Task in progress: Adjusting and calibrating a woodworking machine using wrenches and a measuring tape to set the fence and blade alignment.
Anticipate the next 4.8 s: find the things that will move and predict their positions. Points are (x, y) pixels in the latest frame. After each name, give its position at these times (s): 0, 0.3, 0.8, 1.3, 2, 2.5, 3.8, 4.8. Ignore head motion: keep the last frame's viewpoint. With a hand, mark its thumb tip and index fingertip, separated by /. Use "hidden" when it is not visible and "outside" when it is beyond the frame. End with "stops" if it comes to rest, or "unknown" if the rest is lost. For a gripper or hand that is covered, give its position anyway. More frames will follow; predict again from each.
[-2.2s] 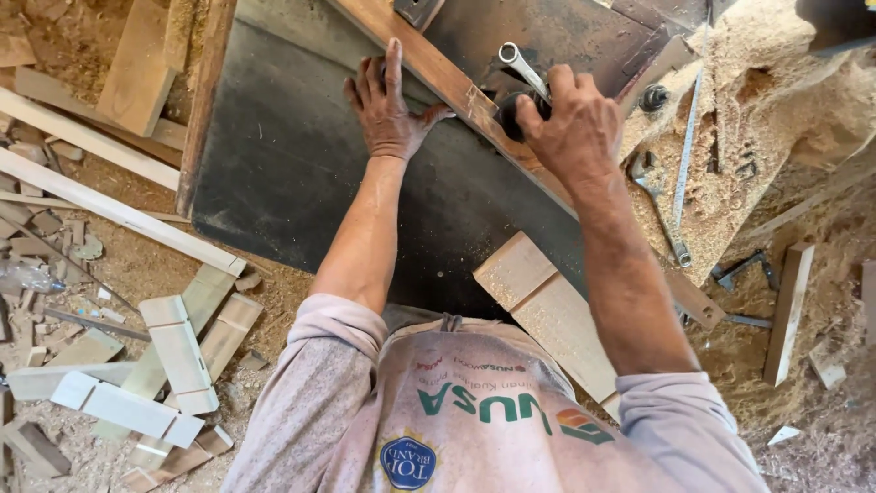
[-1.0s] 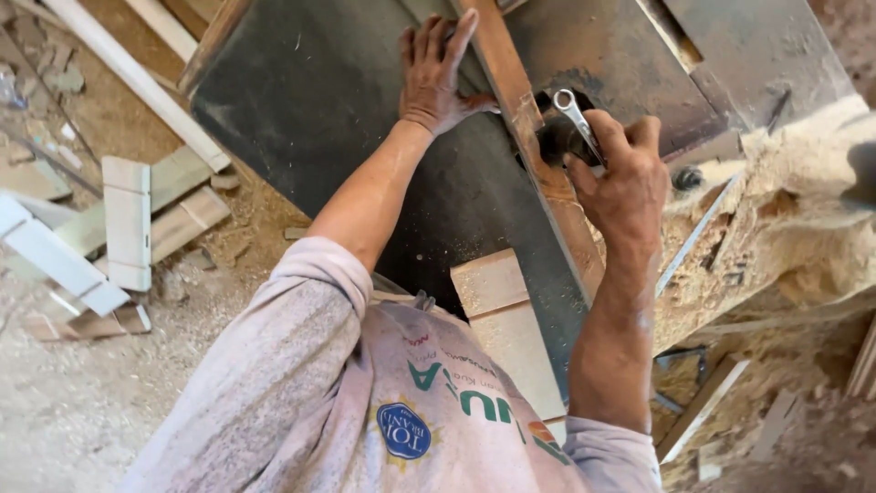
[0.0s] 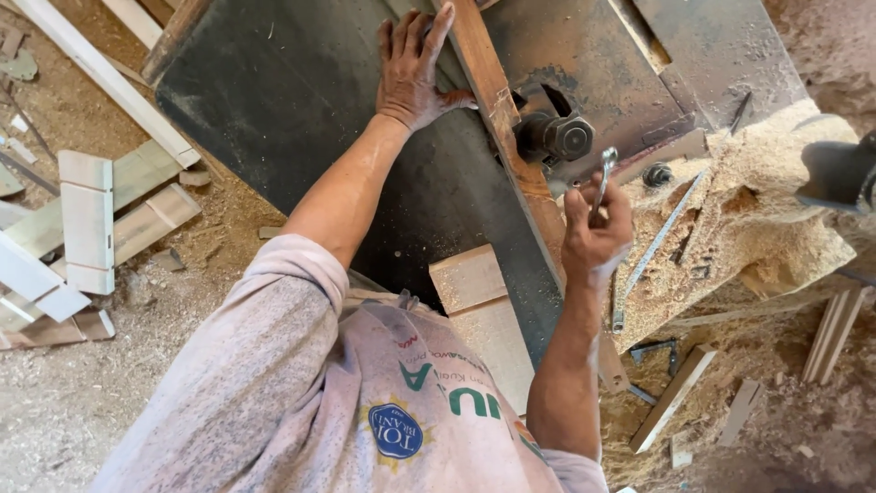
small silver ring spanner: (601, 189) (610, 261) (570, 298) (659, 298) (629, 269) (648, 253) stops
adjustable wrench: (617, 304) (617, 304) (617, 304) (617, 304) (737, 239) (857, 196) (746, 176) (748, 163)
right hand: (575, 195)/(587, 181) (586, 263)/(592, 262) (547, 301)/(552, 303) (619, 307)/(618, 309) (622, 272)/(628, 276) (668, 248)/(675, 248) (645, 208)/(640, 206) (659, 188)/(640, 192)

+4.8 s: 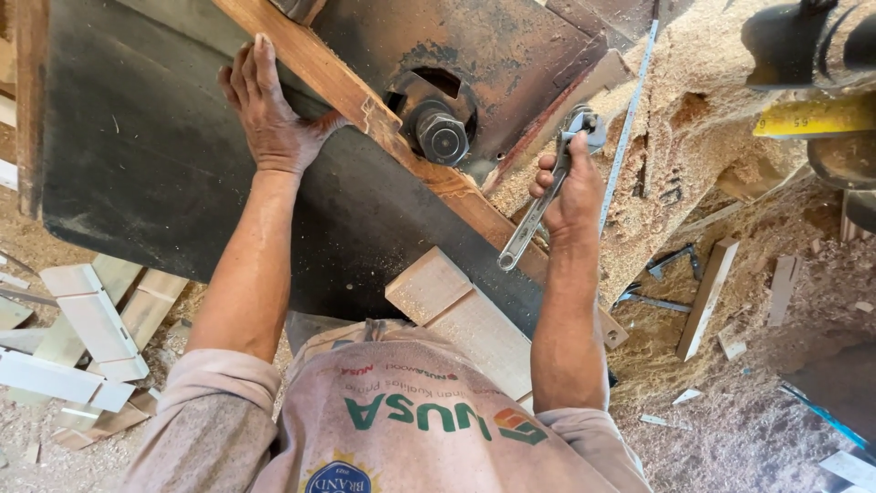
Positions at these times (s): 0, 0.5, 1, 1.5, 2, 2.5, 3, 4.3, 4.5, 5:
adjustable wrench: (550, 189) (555, 191) (640, 161) (676, 191) (579, 209) (525, 178) (516, 164) (520, 155) stops
right hand: (579, 138)/(562, 148) (575, 137)/(565, 154) (608, 149)/(598, 148) (630, 171)/(649, 150) (585, 172)/(581, 174) (554, 152)/(548, 154) (574, 142)/(539, 139) (575, 124)/(552, 124) (570, 132)/(550, 119) (573, 130)/(557, 117)

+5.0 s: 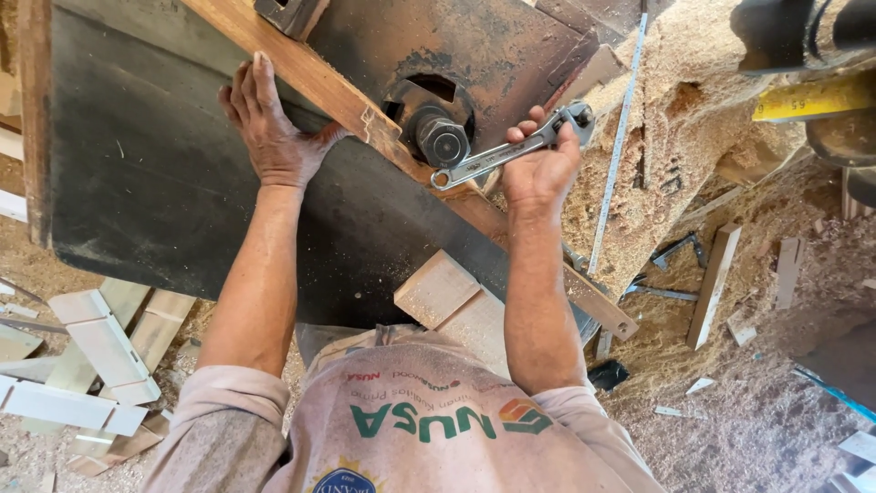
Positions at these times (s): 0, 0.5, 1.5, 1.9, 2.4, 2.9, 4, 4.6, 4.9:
adjustable wrench: (516, 149) (529, 170) (569, 189) (626, 170) (678, 153) (489, 286) (480, 251) (609, 237) (597, 233)
left hand: (356, 112)/(259, 63) (356, 115)/(261, 62) (356, 117)/(259, 64) (354, 115)/(260, 66) (349, 117)/(260, 76) (366, 120)/(274, 70) (367, 116)/(278, 57) (357, 139)/(256, 82) (424, 184)/(404, 109)
right hand: (568, 128)/(551, 117) (570, 128)/(556, 132) (582, 141)/(570, 150) (599, 140)/(591, 151) (641, 134)/(637, 131) (458, 291)/(466, 283) (436, 252)/(461, 263) (574, 243)/(588, 241) (570, 231)/(582, 224)

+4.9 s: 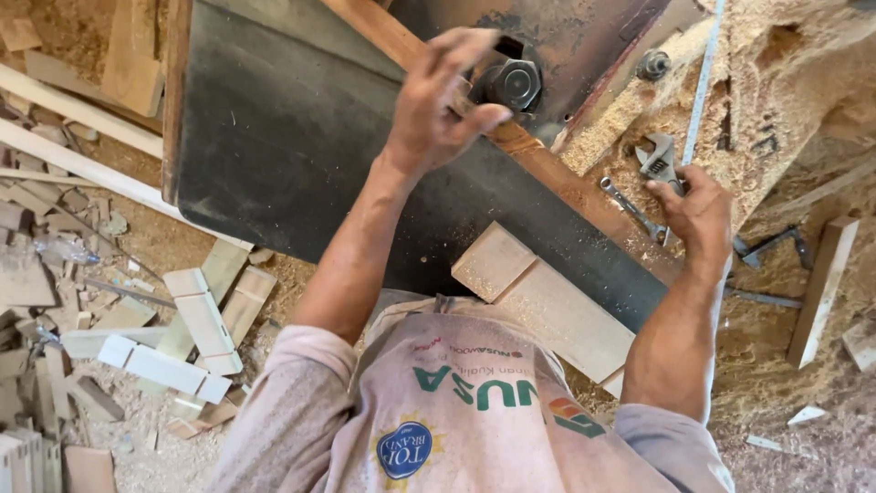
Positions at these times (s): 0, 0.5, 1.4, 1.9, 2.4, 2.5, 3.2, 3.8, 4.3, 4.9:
pale wooden board with two grooves: (550, 310) (550, 310) (552, 298) (440, 181) (463, 161) (461, 159) (453, 151) (448, 149) (443, 148) (442, 152)
left hand: (501, 113)/(484, 38) (538, 108)/(538, 53) (459, 281)/(450, 218) (363, 148)/(290, 96) (385, 115)/(320, 62) (376, 115)/(315, 68) (438, 192)/(400, 137) (434, 187)/(396, 133) stops
right hand: (650, 185)/(663, 179) (653, 188)/(665, 184) (635, 338)/(647, 355) (536, 254)/(579, 233) (556, 245)/(600, 233) (554, 243)/(598, 239) (475, 75)/(480, 68) (494, 56)/(501, 53) (494, 50)/(507, 52) (495, 49)/(505, 49)

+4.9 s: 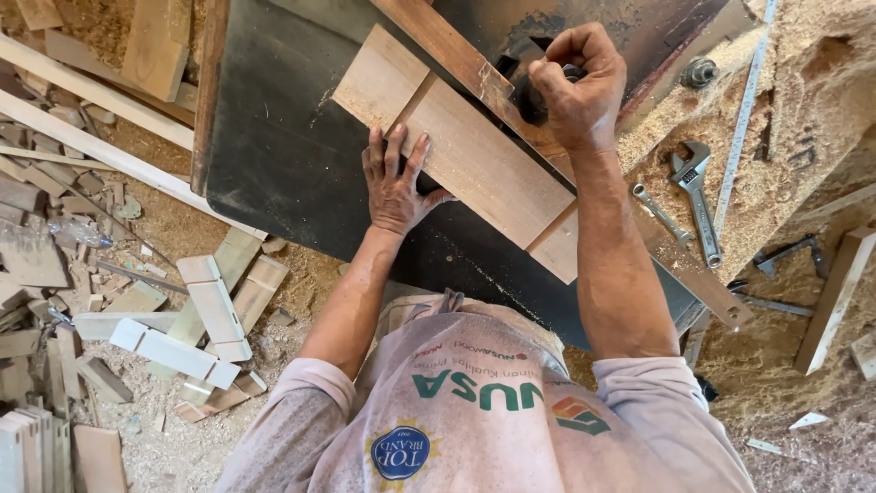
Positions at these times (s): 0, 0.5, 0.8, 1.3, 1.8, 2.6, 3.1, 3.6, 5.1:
adjustable wrench: (699, 204) (699, 204) (699, 204) (699, 204) (699, 204) (702, 206) (705, 234) (679, 224) (587, 254)
pale wooden board with two grooves: (471, 155) (466, 158) (474, 162) (471, 173) stops
left hand: (459, 190)/(427, 137) (457, 192)/(425, 140) (455, 197)/(419, 129) (481, 90)/(441, 8) (478, 79)/(440, 7) (475, 86)/(435, 11) stops
right hand: (544, 61)/(555, 62) (601, 123)/(624, 88) (699, 229)/(716, 220) (627, 245)/(652, 214) (631, 240)/(652, 218) (697, 207)/(705, 206) (714, 212)/(701, 203) (687, 195)/(663, 190) (582, 258)/(592, 245)

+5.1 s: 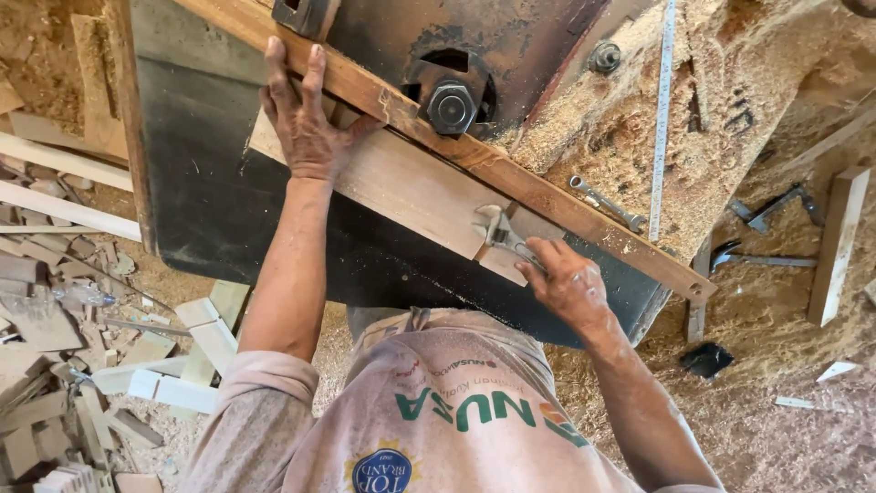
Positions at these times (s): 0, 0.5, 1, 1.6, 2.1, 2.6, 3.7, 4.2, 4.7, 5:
adjustable wrench: (531, 253) (596, 261) (690, 141) (734, 65) (698, 24) (719, 38) (566, 137) (677, 104) (723, 43) (716, 31)
left hand: (388, 111)/(317, 50) (392, 139)/(311, 63) (405, 135)/(325, 60) (405, 136)/(327, 60) (406, 135)/(328, 60) (407, 135)/(327, 59) (403, 134)/(324, 57) (403, 138)/(328, 64) stops
right hand: (524, 259)/(533, 244) (574, 265)/(580, 259) (658, 116)/(652, 101) (668, 65)/(655, 57) (653, 45)/(644, 29) (639, 54)/(662, 66) (589, 87)/(573, 100) (644, 88)/(632, 94) (648, 56)/(650, 63) (660, 50)/(649, 53)

